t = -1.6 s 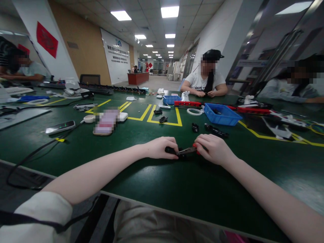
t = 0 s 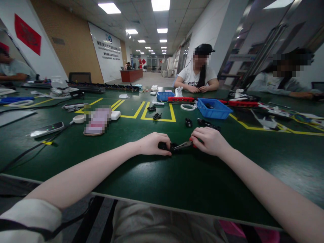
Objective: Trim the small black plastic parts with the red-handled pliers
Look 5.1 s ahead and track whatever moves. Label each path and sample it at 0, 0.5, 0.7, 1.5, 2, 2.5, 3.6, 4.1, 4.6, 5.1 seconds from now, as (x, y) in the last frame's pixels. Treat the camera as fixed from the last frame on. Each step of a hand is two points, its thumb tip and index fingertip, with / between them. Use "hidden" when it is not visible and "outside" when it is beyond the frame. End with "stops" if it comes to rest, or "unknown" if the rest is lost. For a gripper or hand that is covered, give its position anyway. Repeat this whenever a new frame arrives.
left hand: (170, 156)/(168, 151) (170, 156)/(173, 149) stops

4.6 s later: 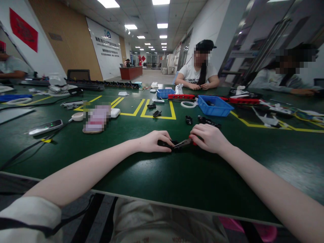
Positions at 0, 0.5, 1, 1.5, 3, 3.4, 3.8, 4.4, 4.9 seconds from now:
red-handled needle-nose pliers: (186, 142) (186, 142) (186, 142) (186, 142) (185, 138) (186, 137) (185, 139) (184, 138) (185, 135)
left hand: (170, 152)/(176, 148) (171, 152)/(175, 149) (171, 152)/(175, 148) (173, 150)/(176, 147) (170, 144)/(171, 144) (170, 145)/(171, 144) (171, 144)/(170, 144) (171, 145)/(170, 144) (170, 146)/(173, 135)
right hand: (190, 135)/(192, 137) (189, 135)/(190, 137) (190, 135)/(191, 137) (191, 134)/(190, 135) (190, 133)/(190, 134) (192, 131)/(192, 135) (189, 132)/(190, 134) (190, 131)/(190, 135) (190, 129)/(190, 133)

